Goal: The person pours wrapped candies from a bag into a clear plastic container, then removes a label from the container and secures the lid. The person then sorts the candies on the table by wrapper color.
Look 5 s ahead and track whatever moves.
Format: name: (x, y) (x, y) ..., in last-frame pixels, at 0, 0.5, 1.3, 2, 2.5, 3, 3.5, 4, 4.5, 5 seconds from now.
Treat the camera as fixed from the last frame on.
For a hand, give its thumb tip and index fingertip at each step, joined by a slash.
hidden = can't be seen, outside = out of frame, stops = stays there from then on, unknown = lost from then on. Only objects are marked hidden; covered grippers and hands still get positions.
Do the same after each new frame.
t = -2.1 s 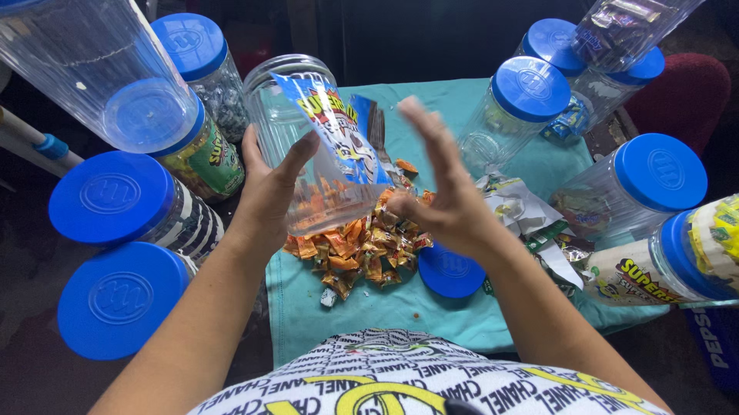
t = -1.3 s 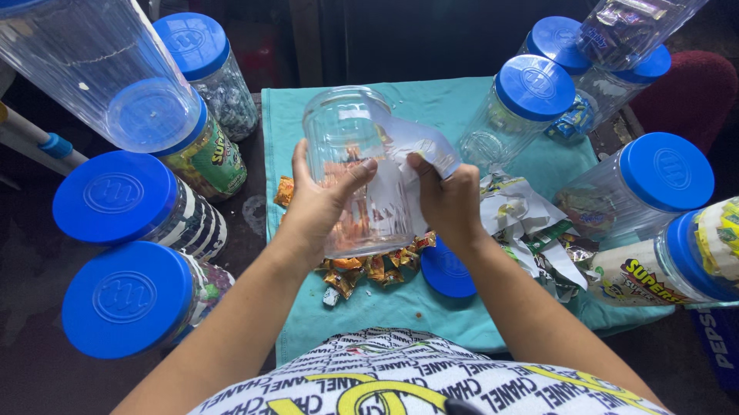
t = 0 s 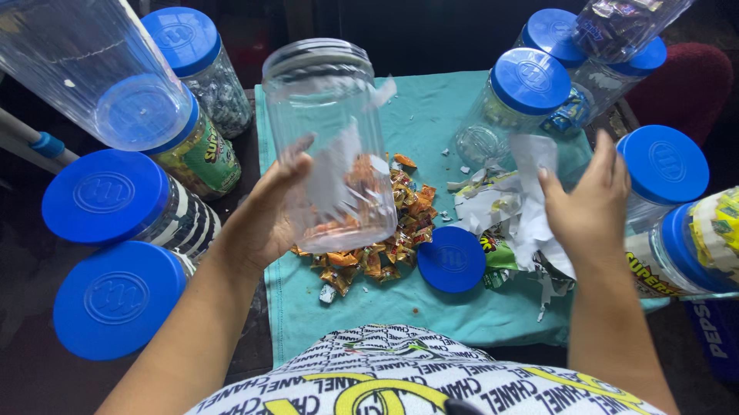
clear ribbed plastic jar: (330, 148) (369, 183) (307, 141) (321, 147) (355, 150) (350, 146) (347, 154) (334, 156) stops
blue Superstix label: (533, 202) (516, 211) (516, 211) (528, 208) stops
torn white paper scrap: (335, 168) (370, 206) (263, 128) (320, 159) (394, 180) (388, 183) (383, 185) (376, 167) (379, 179) (376, 164)
left hand: (300, 160)/(316, 136) (339, 194)/(355, 157) (233, 145)/(330, 145) (284, 158)/(291, 136) (369, 169)/(302, 123) (383, 176)/(292, 109) (376, 180)/(289, 118) (362, 173)/(280, 126) (369, 179)/(284, 125) (334, 161)/(285, 148)
right hand: (540, 172)/(599, 129) (437, 121)/(437, 130) (550, 191)/(552, 172) (558, 205)/(558, 175) (394, 153)/(401, 125) (402, 149)/(404, 136) (395, 148)/(394, 149) (403, 141)/(404, 141) (391, 151)/(387, 154) (395, 145)/(387, 135)

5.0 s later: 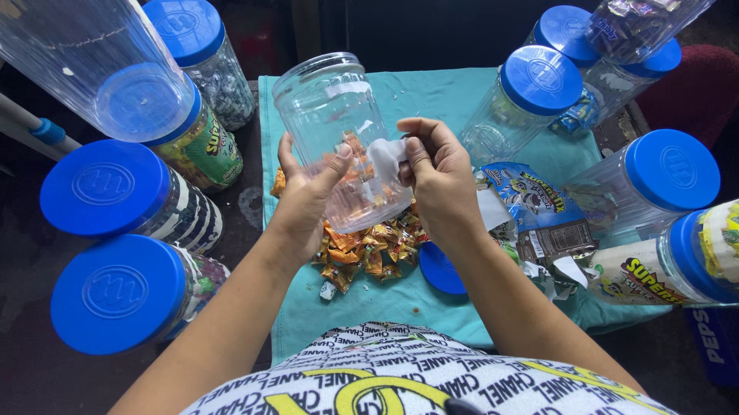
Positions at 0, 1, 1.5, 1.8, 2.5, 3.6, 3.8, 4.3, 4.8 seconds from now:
clear ribbed plastic jar: (342, 144) (330, 150) (346, 150) (367, 157) (335, 156) (331, 145) (356, 150) (378, 177) (381, 177)
torn white paper scrap: (387, 158) (450, 147) (497, 204) (527, 241) stops
left hand: (343, 154)/(291, 140) (311, 140)/(344, 152) (364, 152)/(299, 136) (386, 156)/(315, 146) (351, 153)/(290, 152) (359, 154)/(283, 141) (363, 154)/(334, 129) (397, 197)/(327, 136) (400, 201)/(336, 133)
right hand: (405, 139)/(397, 129) (450, 142)/(447, 139) (492, 201)/(505, 167) (405, 198)/(404, 182) (466, 196)/(462, 171) (382, 189)/(386, 179) (400, 172)/(400, 165) (417, 138)/(419, 123) (431, 143)/(428, 138)

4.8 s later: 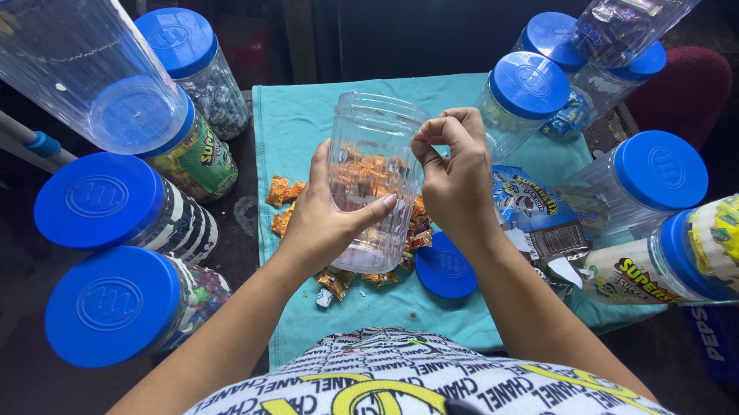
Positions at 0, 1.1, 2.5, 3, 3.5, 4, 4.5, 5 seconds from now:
clear ribbed plastic jar: (373, 182) (381, 184) (391, 183) (391, 189) (380, 183) (378, 189) (372, 177) (374, 174)
left hand: (391, 205)/(328, 141) (393, 197)/(342, 145) (400, 196)/(356, 147) (398, 200)/(359, 156) (382, 194)/(347, 156) (379, 195)/(352, 164) (352, 186)/(360, 156) (366, 190)/(335, 140)
right hand: (420, 148)/(417, 144) (428, 147)/(424, 145) (442, 140)/(441, 134) (455, 150)/(448, 146) (425, 138)/(427, 134) (431, 132)/(434, 130) (460, 115)/(452, 115) (426, 123)/(429, 116)

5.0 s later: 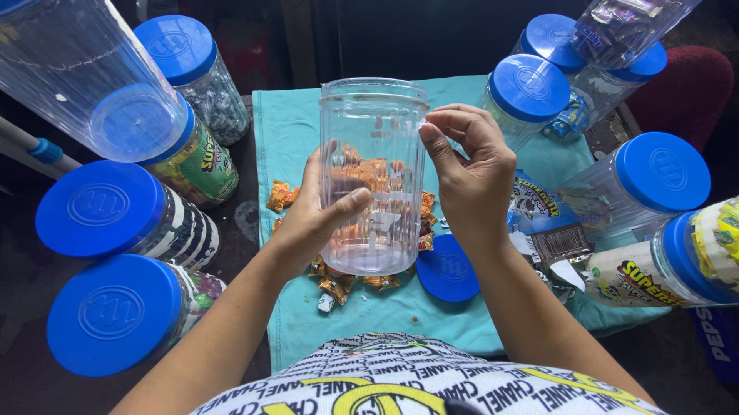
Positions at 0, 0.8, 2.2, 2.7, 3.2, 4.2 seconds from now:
clear ribbed plastic jar: (372, 178) (362, 167) (376, 168) (382, 191) (369, 187) (350, 160)
left hand: (364, 195)/(332, 144) (315, 172)/(360, 161) (380, 196)/(330, 133) (346, 189)/(372, 168) (337, 185)/(347, 152) (297, 156)/(343, 152)
right hand: (423, 127)/(427, 119) (474, 127)/(480, 127) (442, 157)/(431, 133) (435, 150)/(436, 132) (416, 138)/(414, 133) (401, 187)/(395, 166)

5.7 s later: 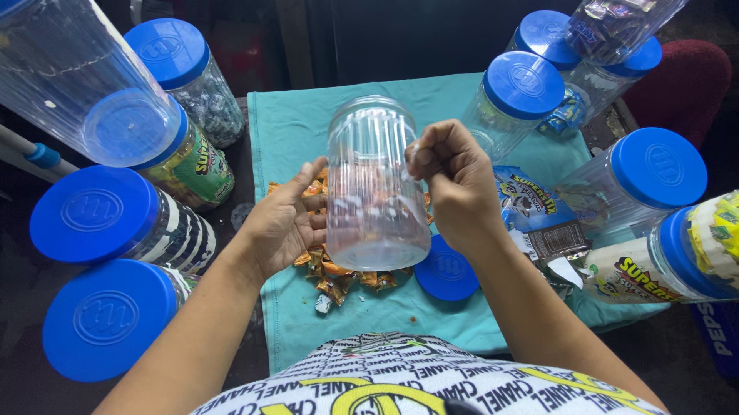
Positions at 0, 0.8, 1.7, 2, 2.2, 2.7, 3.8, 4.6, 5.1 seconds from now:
clear ribbed plastic jar: (376, 184) (345, 165) (349, 165) (326, 157) (321, 155) (331, 160) (351, 177) (320, 149) (314, 147)
left hand: (306, 164)/(326, 165) (336, 166)/(326, 150) (356, 166)/(316, 145) (349, 167)/(276, 138) (352, 171)/(262, 133) (354, 179)/(278, 137) (341, 173)/(346, 159) (363, 172)/(255, 122) (342, 158)/(256, 140)
right hand: (426, 170)/(423, 149) (467, 142)/(464, 130) (449, 175)/(443, 168) (377, 206)/(367, 186) (369, 206)/(361, 189) (378, 206)/(375, 198) (395, 187)/(395, 182) (373, 195)/(376, 188) (385, 192)/(383, 180)

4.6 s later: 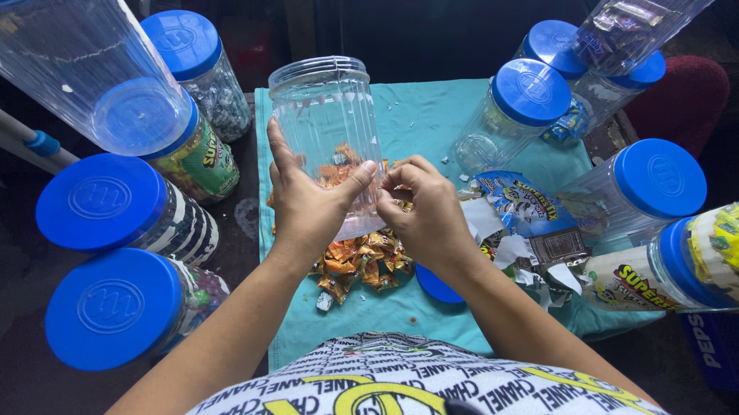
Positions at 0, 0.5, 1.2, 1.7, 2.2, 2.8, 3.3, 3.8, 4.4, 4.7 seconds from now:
clear ribbed plastic jar: (330, 149) (324, 147) (321, 139) (345, 139) (353, 147) (344, 111) (332, 123) (324, 147) (331, 151) (341, 141)
left hand: (372, 173)/(267, 120) (352, 158)/(266, 138) (365, 166)/(258, 126) (362, 150)/(294, 123) (359, 154)/(333, 125) (374, 141)/(279, 91) (379, 152)/(263, 98) (371, 177)/(262, 118) (367, 182)/(269, 117) (378, 173)/(278, 118)
right hand: (381, 196)/(384, 189) (394, 193)/(392, 181) (396, 183)/(398, 181) (401, 189)/(394, 173) (396, 189)/(396, 181) (406, 176)/(408, 167) (397, 179)/(397, 177) (381, 196)/(381, 195) (388, 201)/(394, 205) (404, 193)/(403, 194)

